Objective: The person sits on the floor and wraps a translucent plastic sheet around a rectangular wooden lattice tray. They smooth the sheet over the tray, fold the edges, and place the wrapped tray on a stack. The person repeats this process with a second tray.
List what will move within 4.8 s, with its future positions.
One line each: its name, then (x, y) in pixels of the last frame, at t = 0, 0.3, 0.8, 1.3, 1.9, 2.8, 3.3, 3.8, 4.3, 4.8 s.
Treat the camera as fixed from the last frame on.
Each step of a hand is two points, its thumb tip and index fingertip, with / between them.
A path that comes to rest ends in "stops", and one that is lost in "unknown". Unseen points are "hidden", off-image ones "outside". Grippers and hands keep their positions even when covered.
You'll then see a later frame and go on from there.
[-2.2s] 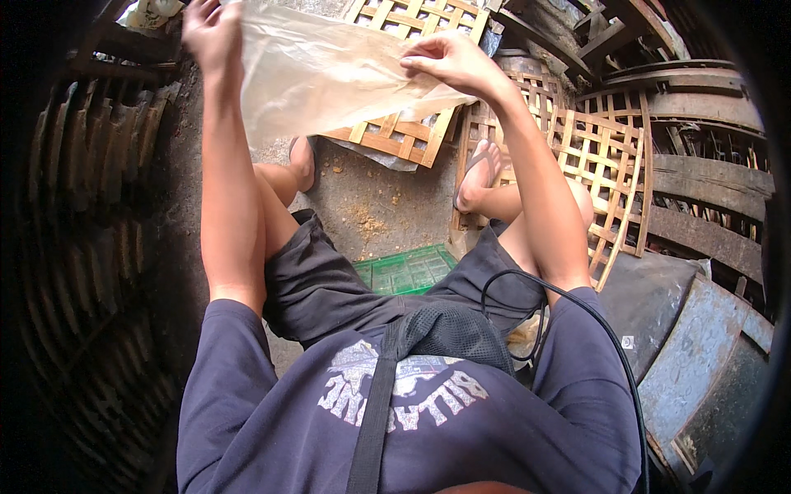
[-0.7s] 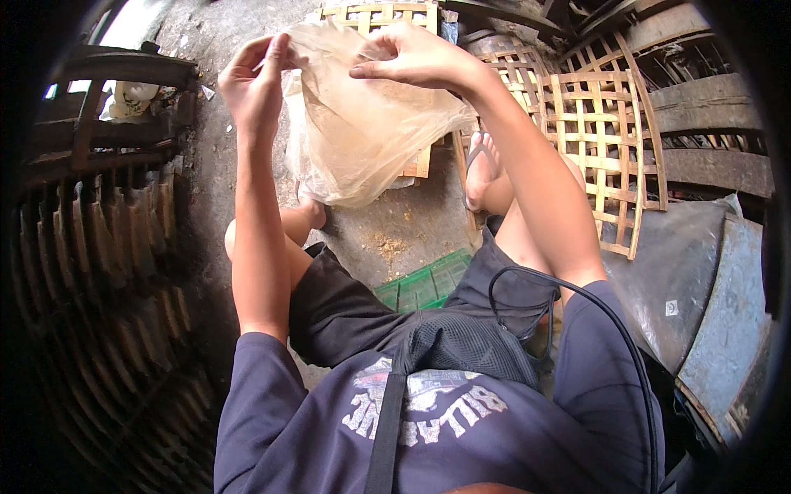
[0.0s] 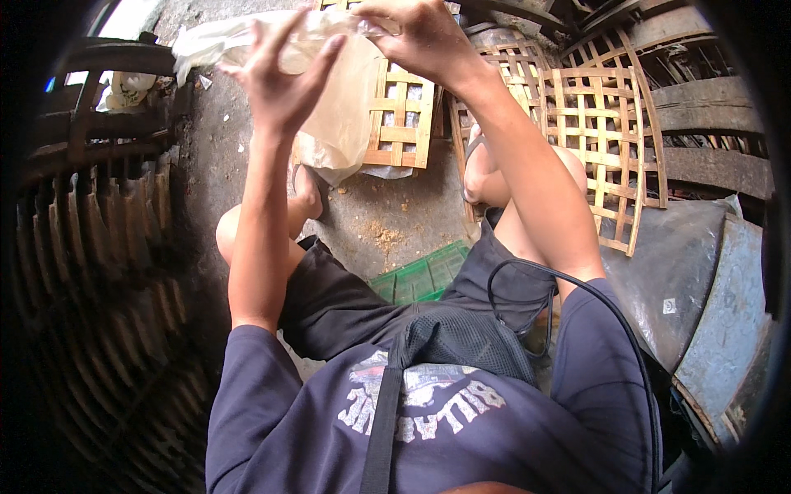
translucent plastic sheet: (324, 93) (339, 89) (282, 94) (332, 112) (321, 101) (322, 79) (333, 57) (320, 55) (319, 46) (322, 53)
left hand: (330, 38)/(302, 9) (295, 25)/(294, 20) (159, 78)/(159, 82) (271, 36)/(247, 15) (257, 71)/(253, 58) (215, 49)/(218, 48) (202, 57)/(206, 56) (182, 71)/(188, 70) (184, 66)/(190, 65) (182, 76)/(195, 67)
right hand: (369, 24)/(362, 14) (338, 31)/(345, 18) (333, 112)/(341, 103) (372, 51)/(369, 48) (394, 31)/(388, 23) outside outside outside outside outside

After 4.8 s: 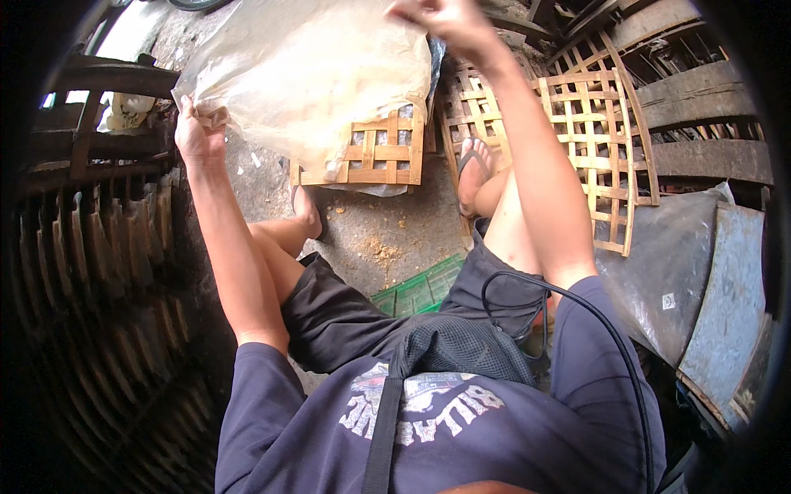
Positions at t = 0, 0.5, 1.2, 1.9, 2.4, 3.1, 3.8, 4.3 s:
translucent plastic sheet: (315, 77) (325, 66) (329, 59) (338, 42) (327, 50) (392, 69) (376, 105) (380, 138)
left hand: (184, 99)/(195, 91) (195, 90)/(209, 81) (181, 93)/(191, 80) (182, 94)/(188, 84) (180, 91)/(181, 84) (334, 78)/(333, 77) (341, 90)/(331, 87) (350, 105)/(335, 97)
right hand: (389, 5)/outside (380, 29)/(382, 21) outside outside outside outside (369, 53)/(367, 39) (363, 86)/(362, 73)

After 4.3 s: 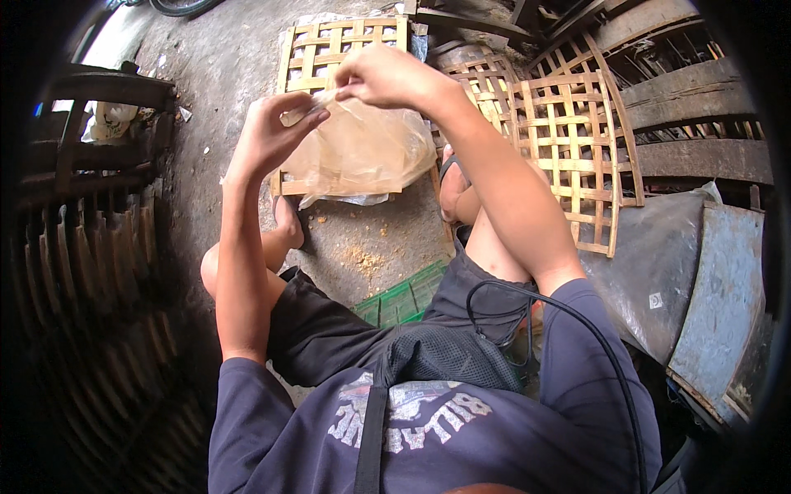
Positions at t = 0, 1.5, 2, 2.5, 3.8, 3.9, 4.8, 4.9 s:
translucent plastic sheet: (358, 148) (389, 88) (320, 56) (308, 77) (384, 88) (387, 90) (340, 144) (339, 172)
left hand: (327, 116)/(312, 108) (325, 94)/(327, 91) (207, 75)/(210, 69) (229, 90)/(236, 100) (268, 86)/(271, 77) (268, 86)/(272, 77) (279, 77)/(280, 68) (288, 78)/(286, 70)
right hand: (340, 95)/(339, 82) outside/(445, 2) outside (390, 16)/(382, 33) (444, 6)/(439, 10) (444, 5)/(437, 9) (413, 178)/(417, 168) (426, 193)/(427, 184)

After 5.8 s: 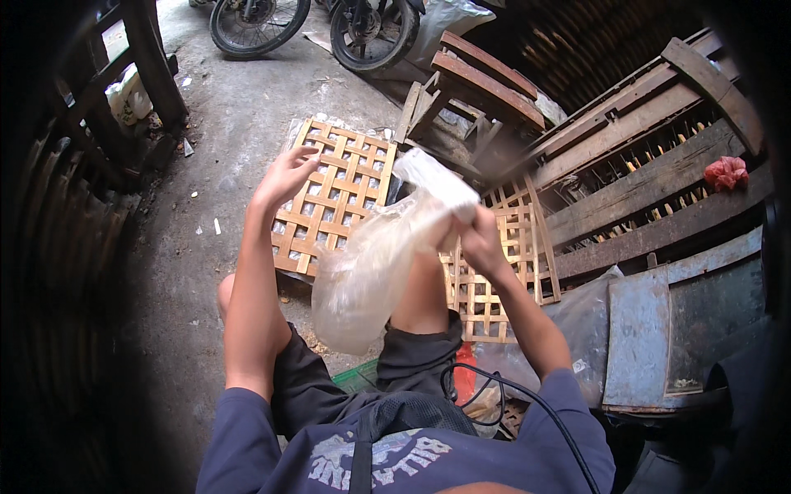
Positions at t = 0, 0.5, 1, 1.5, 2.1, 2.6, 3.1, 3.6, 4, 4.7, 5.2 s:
translucent plastic sheet: (377, 259) (375, 206) (367, 200) (342, 200) (343, 212) stops
left hand: (317, 160)/(314, 152) (301, 170)/(298, 163) (298, 164)/(293, 159) (315, 165)/(309, 158) (319, 164)/(314, 155) (336, 164)/(328, 156) (335, 172)/(329, 162) (346, 178)/(341, 167) (350, 178)/(343, 165) (359, 187)/(354, 174) (361, 188)/(357, 174)
right hand: (451, 212)/(441, 214) (403, 100)/(391, 102) (410, 196)/(426, 192) (318, 269)/(322, 247) (323, 272)/(324, 268) (331, 228)/(331, 221) (550, 398)/(538, 391) (593, 406)/(581, 408) (591, 403)/(576, 411) (610, 417)/(590, 432) (607, 414)/(587, 433)

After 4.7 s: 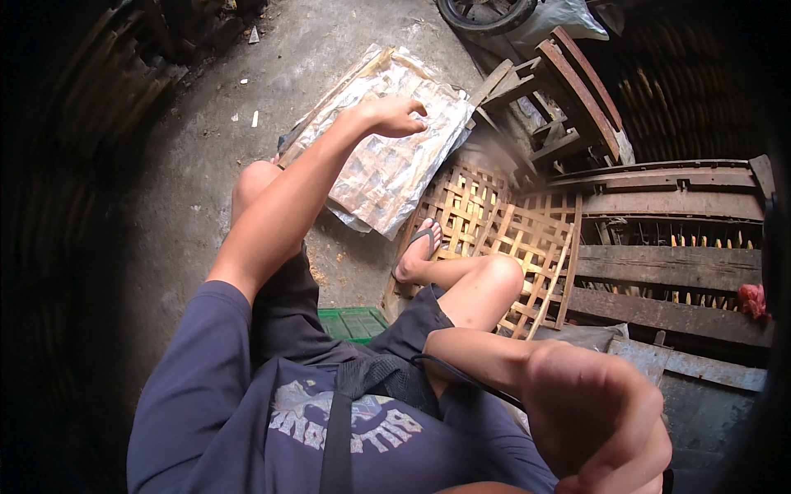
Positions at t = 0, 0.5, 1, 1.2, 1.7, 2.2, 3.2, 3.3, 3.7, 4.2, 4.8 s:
wooden lattice tray: (526, 259) (526, 259) (526, 259) (526, 259) (526, 259) (526, 259) (526, 259) (526, 259) (526, 259) (526, 259) (505, 278)
left hand: (428, 130)/(427, 116) (430, 132)/(430, 118) (432, 136)/(432, 122) (432, 139)/(432, 124) (433, 140)/(432, 126) (434, 143)/(435, 127) (490, 274)/(504, 262) (487, 258)/(498, 251) (458, 230)/(470, 250) (485, 241)/(492, 241) (486, 237)/(491, 237)
right hand: (610, 491)/outside (609, 488)/outside (611, 493)/outside (613, 489)/outside outside outside (657, 172)/(641, 162) (570, 190)/(556, 177) (467, 282)/(448, 268) (464, 273)/(464, 253) (518, 337)/(534, 342)

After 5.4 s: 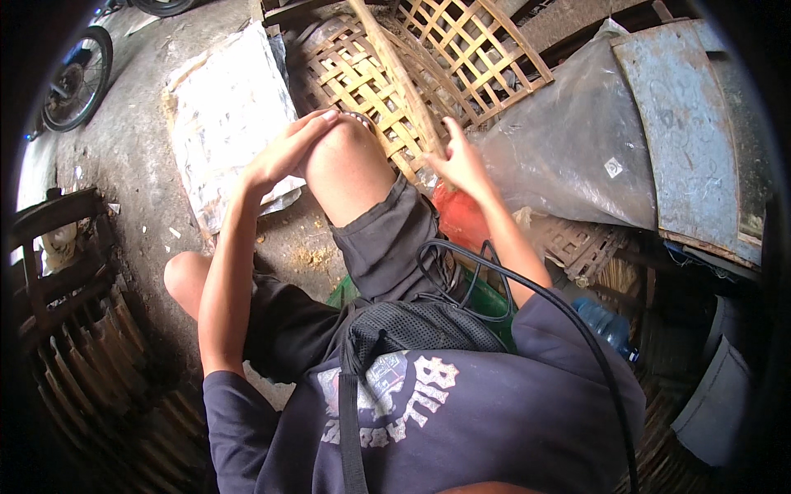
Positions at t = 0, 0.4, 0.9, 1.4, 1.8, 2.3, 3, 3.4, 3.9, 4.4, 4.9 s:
wooden lattice tray: (398, 80) (385, 109) (404, 89) (394, 92) (388, 100) (378, 61) (135, 170) (72, 218) (86, 192) (146, 145) (167, 111)
wooden lattice tray: (472, 56) (472, 56) (443, 50) (411, 84) (396, 96) (362, 61) (131, 180) (90, 201) (103, 182) (155, 143) (172, 112)
left hand: (328, 114)/(340, 119) (310, 126)/(308, 150) (311, 129)/(307, 157) (314, 128)/(307, 160) (316, 128)/(312, 149) (241, 101)/(241, 97) (85, 257)/(92, 203) (83, 265)/(68, 230) (89, 240)/(83, 204) (140, 176)/(141, 159) (162, 143)/(165, 130)
right hand: (430, 157)/(451, 121) (439, 180)/(434, 143) (451, 142)/(453, 90) (431, 145)/(443, 118) (427, 164)/(423, 147) (456, 146)/(446, 114) (293, 43)/(227, 35) (234, 68)/(236, 21) (240, 56)/(250, 12) (243, 53)/(259, 11) (231, 52)/(250, 16)

